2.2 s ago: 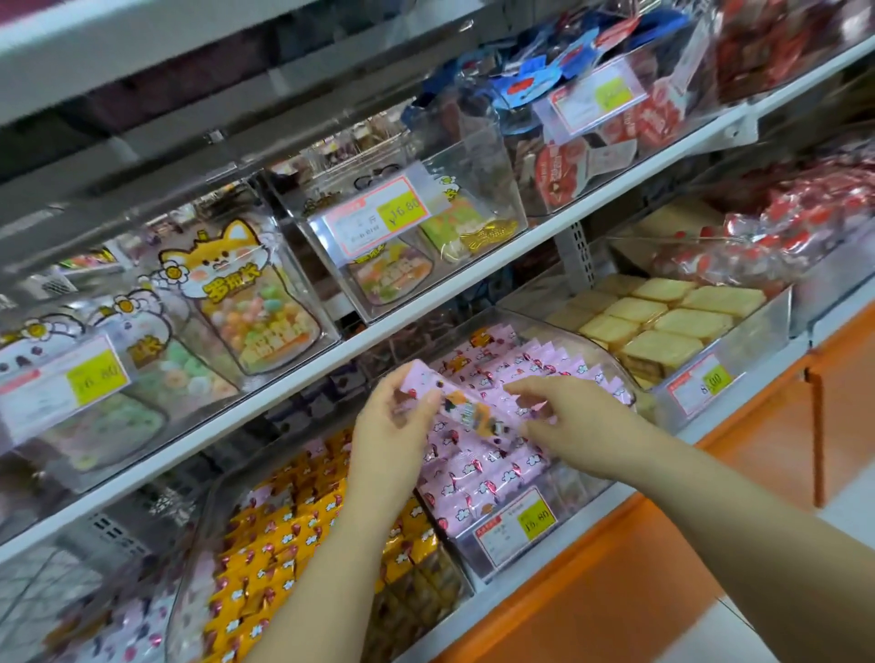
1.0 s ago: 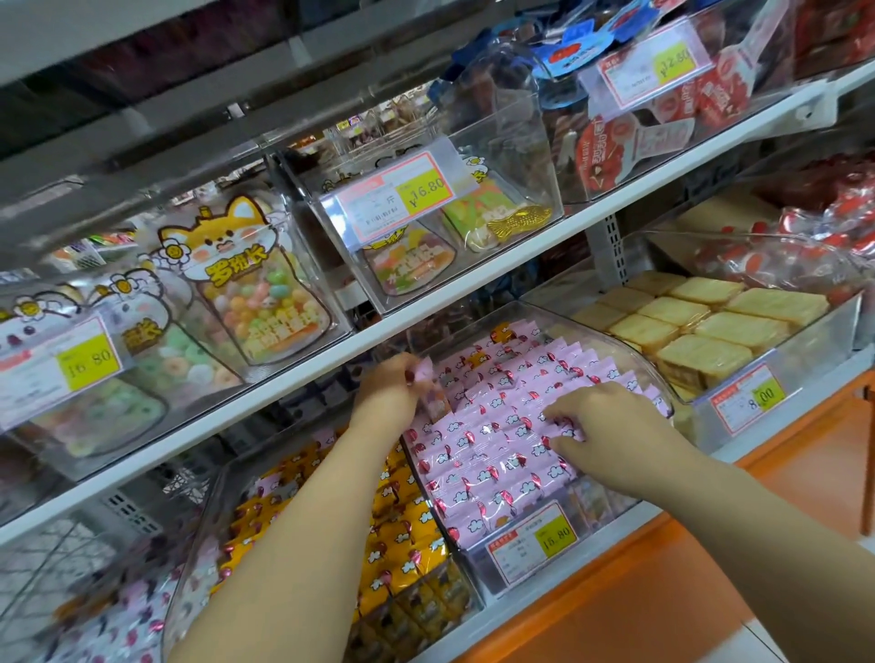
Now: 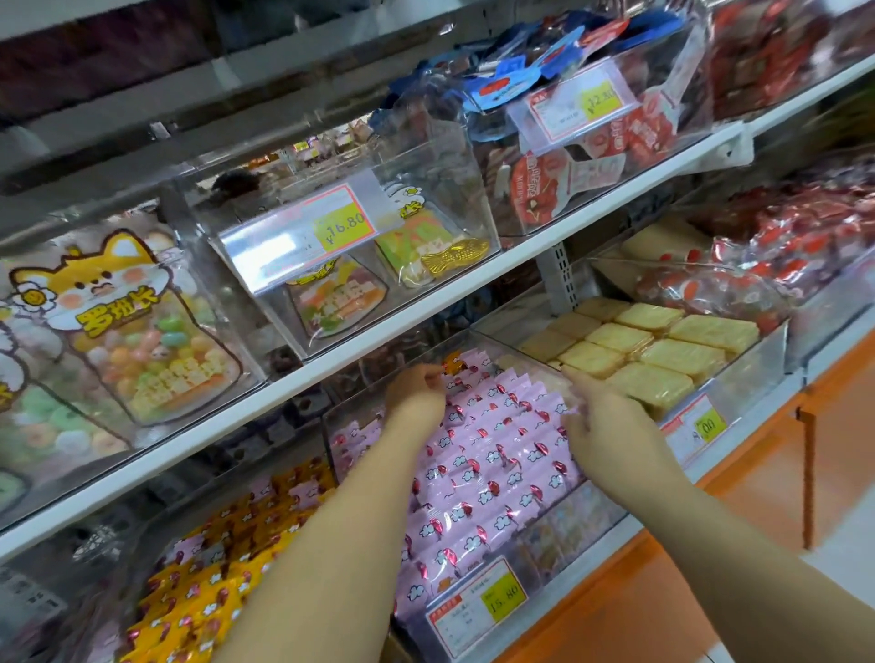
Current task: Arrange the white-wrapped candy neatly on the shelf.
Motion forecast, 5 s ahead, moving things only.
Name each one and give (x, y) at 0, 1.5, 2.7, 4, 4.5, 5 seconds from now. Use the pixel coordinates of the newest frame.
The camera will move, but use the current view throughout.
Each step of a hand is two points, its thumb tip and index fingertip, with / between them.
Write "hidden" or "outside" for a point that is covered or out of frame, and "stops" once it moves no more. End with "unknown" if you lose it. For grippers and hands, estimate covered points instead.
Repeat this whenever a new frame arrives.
white-wrapped candy bar: hidden (425, 403) outside outside outside outside
left hand: (436, 373)/(444, 367) (366, 375)/(373, 373) outside outside outside outside
right hand: (563, 407)/(560, 355) (475, 438)/(478, 377) outside/(133, 656) outside/(43, 662) outside/(2, 661) outside

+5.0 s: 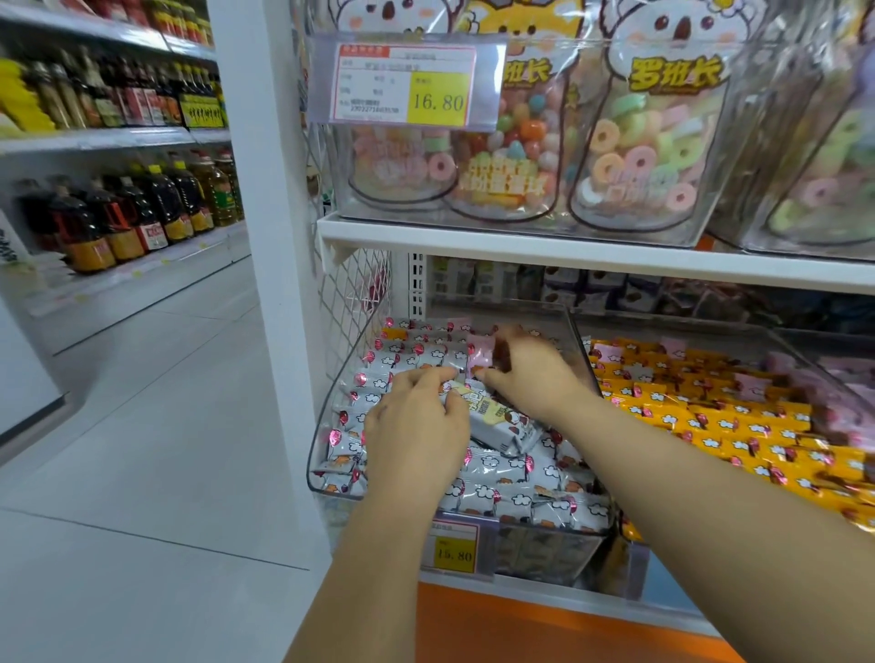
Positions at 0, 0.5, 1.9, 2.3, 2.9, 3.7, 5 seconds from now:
pink-wrapped candy bar: (481, 353) (480, 349) (490, 338) (661, 374) outside outside outside
left hand: (451, 385)/(453, 362) (450, 386)/(454, 361) (460, 370)/(466, 360) (551, 368)/(569, 326) outside outside outside
right hand: (476, 367)/(493, 352) (483, 348)/(494, 324) (486, 340)/(481, 306) (663, 391)/(669, 346) outside outside outside

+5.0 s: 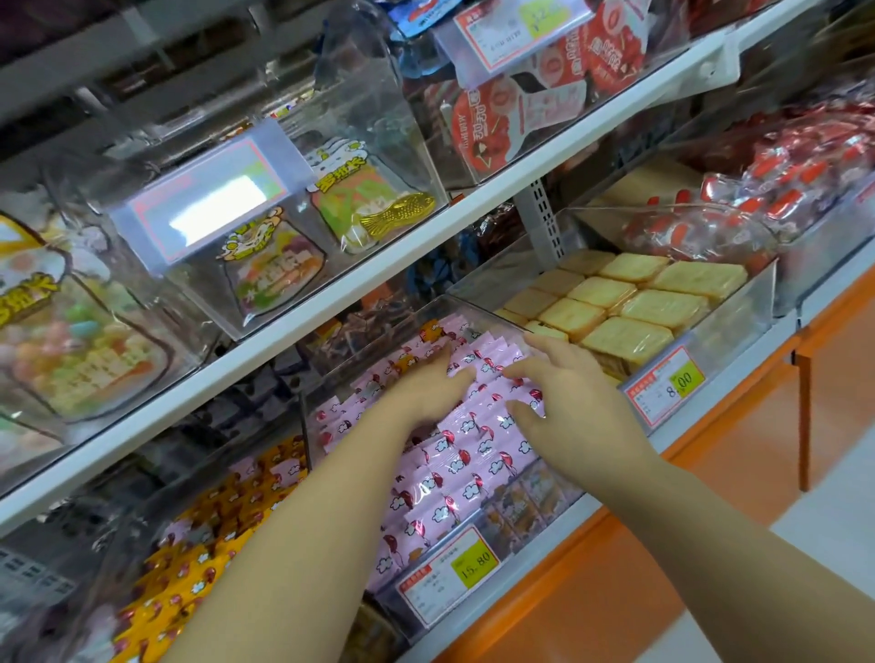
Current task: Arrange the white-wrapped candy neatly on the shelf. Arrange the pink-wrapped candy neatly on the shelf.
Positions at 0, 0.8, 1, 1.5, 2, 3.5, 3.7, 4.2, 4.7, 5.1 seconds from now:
white-wrapped candy bar: outside outside outside outside outside (40, 652) hidden hidden hidden hidden
left hand: (472, 366)/(447, 339) (270, 510)/(287, 482) (101, 651)/(147, 599) outside outside outside outside outside outside (56, 644)/(74, 616)
right hand: (505, 387)/(499, 357) (273, 533)/(256, 517) (123, 640)/(109, 626) outside outside outside outside outside outside outside/(107, 624)

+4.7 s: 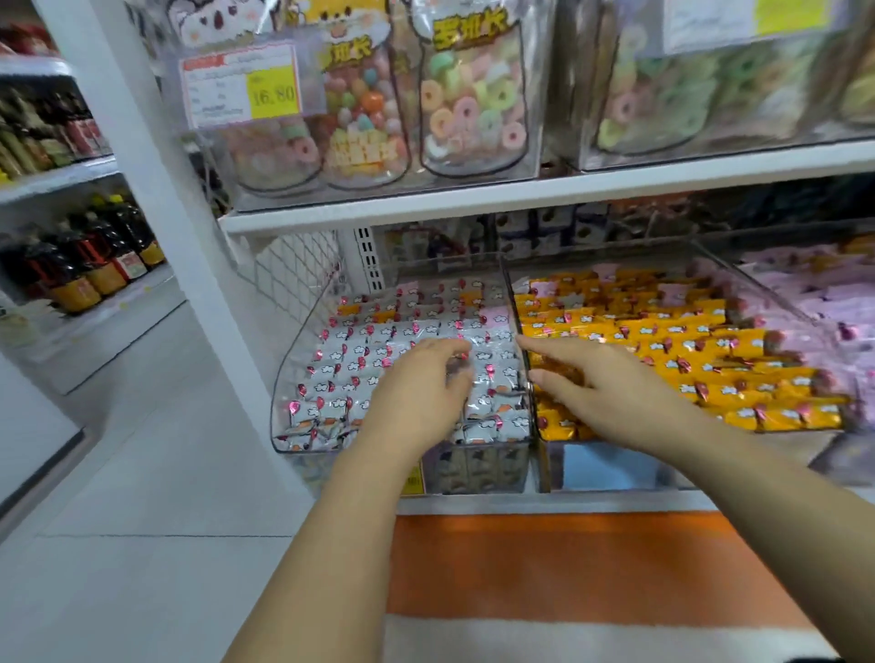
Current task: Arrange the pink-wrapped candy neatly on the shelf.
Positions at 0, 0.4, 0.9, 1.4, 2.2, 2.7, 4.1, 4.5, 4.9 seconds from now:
pink-wrapped candy bar: (495, 316) (495, 316) (487, 303) (478, 290) (666, 303) outside outside stops
left hand: (471, 363)/(472, 337) (489, 311)/(484, 301) (479, 298)/(480, 297) (458, 266)/(465, 259) (694, 225)/(739, 221) outside outside outside (848, 199)/(820, 201)
right hand: (527, 367)/(507, 325) (594, 355)/(577, 317) (607, 362)/(589, 332) (609, 362)/(591, 331) (716, 339)/(710, 263) outside outside outside outside

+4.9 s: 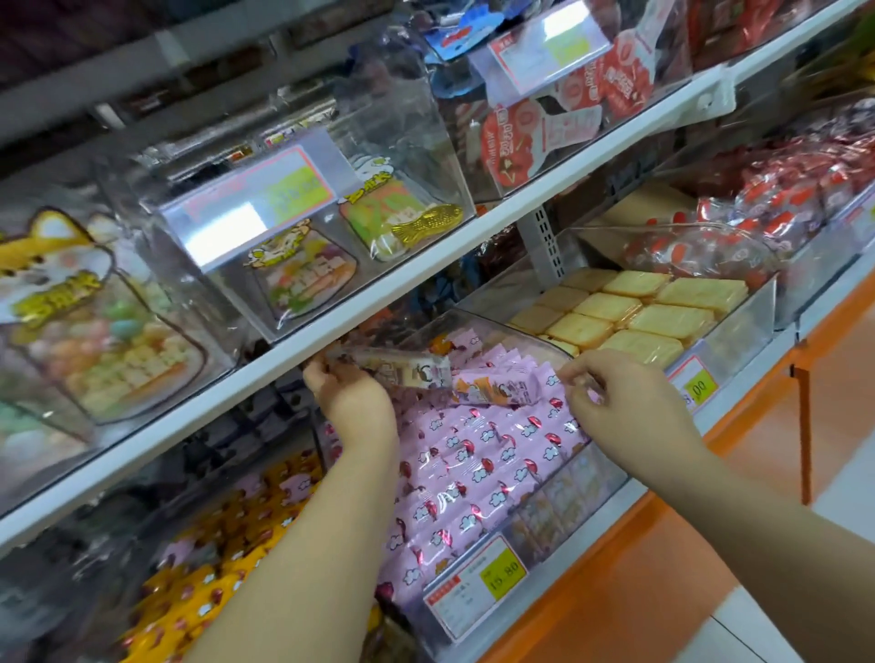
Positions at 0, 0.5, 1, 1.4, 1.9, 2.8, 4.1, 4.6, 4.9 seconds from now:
pink-wrapped candy bar: (495, 387) (495, 387) (499, 380) (448, 348) (449, 333) (485, 357) hidden hidden hidden
white-wrapped candy bar: (396, 368) (425, 469) (445, 463) (445, 463) (445, 463) (445, 463) (187, 561) outside outside
left hand: (339, 363)/(345, 358) (410, 384)/(423, 382) (480, 384)/(465, 364) (437, 343)/(421, 343) (442, 319)/(422, 302) (477, 360)/(484, 334) (158, 593)/(143, 564) outside outside
right hand: (573, 380)/(558, 372) (571, 385)/(559, 372) (569, 379)/(555, 371) (583, 369)/(554, 362) (582, 368)/(556, 371) (581, 367)/(556, 369) (234, 591)/(188, 556) outside outside

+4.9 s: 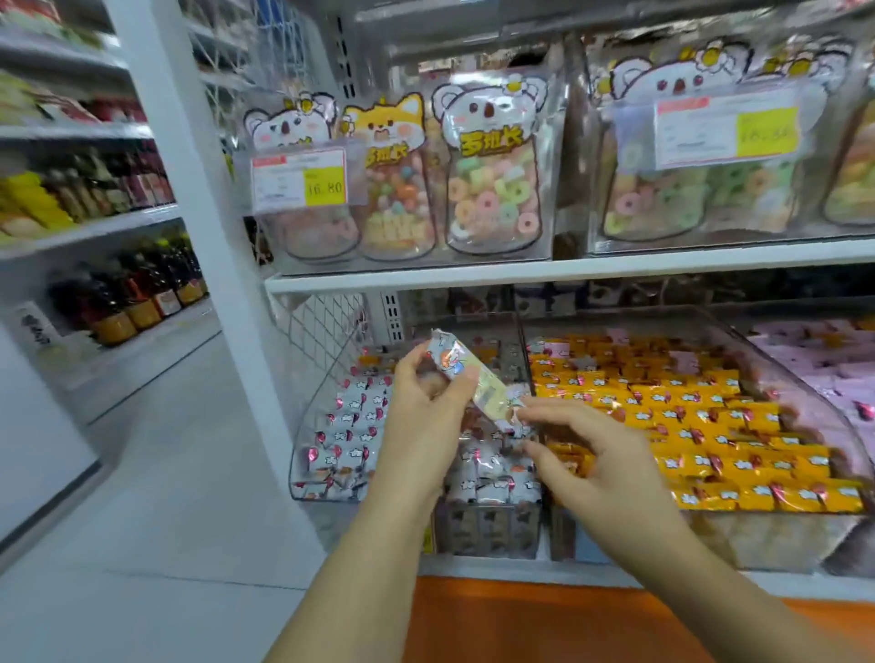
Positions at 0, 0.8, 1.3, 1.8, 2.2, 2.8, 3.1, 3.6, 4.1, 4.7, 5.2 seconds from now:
white-wrapped candy bar: (476, 380) (383, 426) (385, 409) (461, 355) (489, 347) (504, 374) hidden hidden hidden hidden hidden
orange-wrapped candy bar: hidden (439, 359) hidden hidden hidden hidden hidden hidden (482, 336) (482, 331) (460, 317)
left hand: (472, 367)/(441, 341) (364, 405)/(366, 376) (387, 400)/(353, 351) (461, 357)/(433, 319) (478, 340)/(466, 320) (498, 366)/(515, 350) (478, 356)/(495, 346) (465, 353)/(474, 352) (467, 321)/(471, 322) (468, 312)/(470, 317) (442, 301)/(448, 305)
right hand: (523, 444)/(511, 417) (406, 370)/(408, 361) (379, 380)/(383, 382) (508, 359)/(514, 329) (521, 372)/(514, 374) (519, 376)/(509, 378) (519, 373)/(513, 369) (519, 373)/(513, 375) (518, 373)/(514, 374) (516, 374)/(534, 321) (498, 360)/(496, 337)

